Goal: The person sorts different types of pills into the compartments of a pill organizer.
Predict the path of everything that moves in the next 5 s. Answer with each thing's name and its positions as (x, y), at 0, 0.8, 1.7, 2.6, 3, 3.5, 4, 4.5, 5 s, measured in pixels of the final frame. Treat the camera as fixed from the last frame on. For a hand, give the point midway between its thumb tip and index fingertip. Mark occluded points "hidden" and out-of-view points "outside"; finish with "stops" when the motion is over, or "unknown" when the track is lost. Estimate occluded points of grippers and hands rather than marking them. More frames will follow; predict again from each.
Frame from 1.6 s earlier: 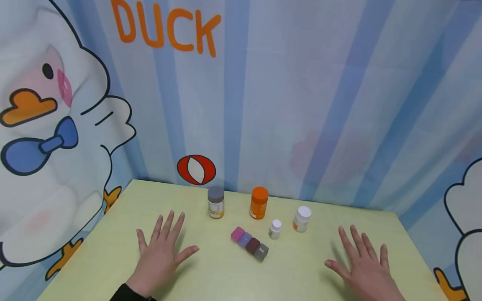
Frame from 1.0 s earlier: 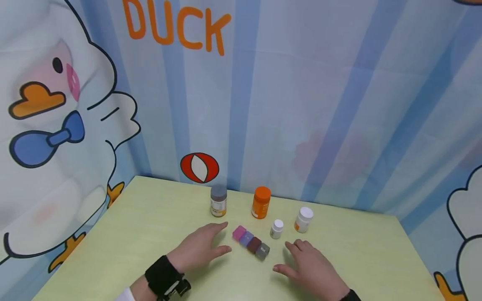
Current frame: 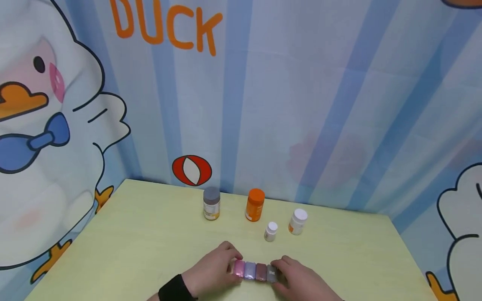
white pill bottle with orange label: (297, 223) (297, 223) (297, 223) (297, 223) (296, 225) (277, 269) (264, 287) stops
white bottle cap: (300, 215) (300, 215) (300, 215) (300, 215) (300, 217) (283, 259) (266, 278) (263, 279) (264, 283)
left hand: (242, 262) (243, 263) (243, 262) (242, 261) (241, 260) (241, 256) (264, 277) (263, 283) (264, 284)
right hand: (267, 269) (267, 268) (271, 252) (298, 207) (294, 211) (274, 250) (258, 266) (256, 270) (258, 274)

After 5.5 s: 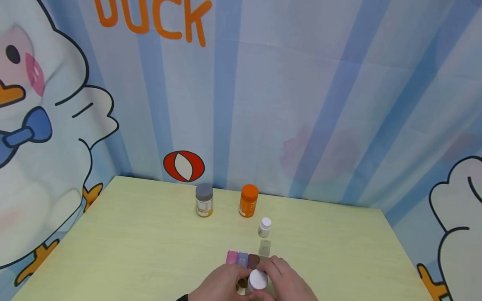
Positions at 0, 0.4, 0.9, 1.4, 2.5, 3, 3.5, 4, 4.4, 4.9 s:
white pill bottle with orange label: (257, 287) (257, 286) (256, 287) (257, 286) (257, 287) (257, 287) (257, 287) (256, 287) (255, 287) (277, 263)
white bottle cap: (258, 279) (258, 279) (257, 279) (258, 278) (277, 259) (303, 256) stops
left hand: (258, 282) (258, 282) (258, 283) (257, 282) (257, 282) (257, 282) (256, 282) (255, 278) (241, 251) (236, 249)
right hand: (251, 271) (251, 270) (251, 266) (251, 265) (267, 249) (296, 246) (297, 243) (275, 261) (254, 274) (268, 257)

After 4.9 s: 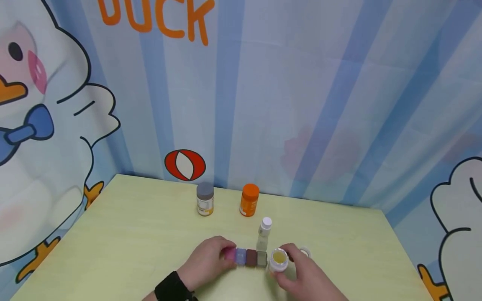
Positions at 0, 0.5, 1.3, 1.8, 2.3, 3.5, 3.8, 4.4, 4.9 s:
white pill bottle with orange label: (278, 263) (279, 259) (276, 256) (271, 254) (271, 254) (279, 258) (276, 255) (272, 254) (270, 255)
right hand: (269, 256) (274, 250) (273, 248) (270, 248) (270, 250) (279, 248) (279, 249) (270, 247) (268, 251)

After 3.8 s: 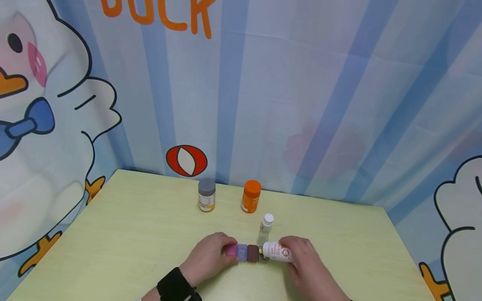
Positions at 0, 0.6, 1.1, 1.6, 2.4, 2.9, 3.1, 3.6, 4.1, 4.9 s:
white pill bottle with orange label: (278, 252) (273, 251) (272, 252) (270, 253) (279, 256) (265, 280) (262, 285) stops
white bottle cap: (305, 251) (305, 251) (305, 251) (305, 251) (305, 251) (305, 251) (305, 251) (305, 251) (302, 260) (265, 279)
left hand: (239, 246) (239, 245) (239, 245) (239, 245) (239, 245) (239, 245) (239, 244) (249, 235) (265, 276) (264, 276)
right hand: (280, 246) (272, 244) (270, 248) (268, 248) (281, 250) (261, 273) (258, 278) (291, 239) (291, 252) (256, 270)

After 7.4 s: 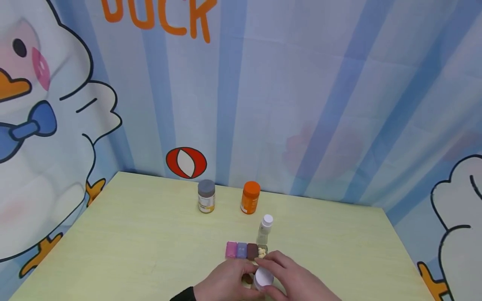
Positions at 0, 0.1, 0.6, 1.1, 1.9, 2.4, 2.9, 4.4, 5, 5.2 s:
white pill bottle with orange label: (261, 284) (261, 285) (261, 283) (260, 283) (261, 282) (260, 282) (305, 241) (329, 230) stops
white bottle cap: (264, 278) (264, 278) (264, 277) (263, 277) (263, 278) (263, 277) (309, 230) (334, 222) stops
left hand: (263, 276) (264, 276) (262, 278) (262, 277) (261, 277) (261, 279) (259, 278) (237, 241) stops
right hand: (256, 267) (255, 269) (258, 272) (258, 273) (260, 271) (260, 272) (300, 226) (262, 233) (258, 242) (257, 242)

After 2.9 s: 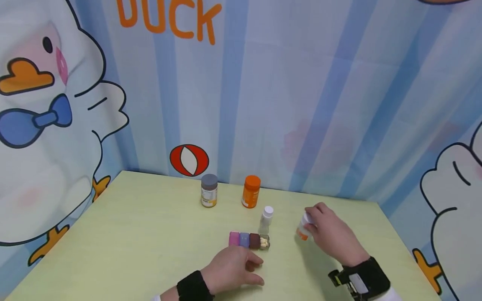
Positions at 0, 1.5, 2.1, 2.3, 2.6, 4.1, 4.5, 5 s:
white pill bottle with orange label: (305, 228) (327, 218) stops
white bottle cap: (308, 217) (332, 210) stops
left hand: (262, 265) (239, 233) stops
right hand: (300, 215) (263, 224) (259, 233) (259, 233) (258, 232) (251, 236) (252, 226) (254, 223)

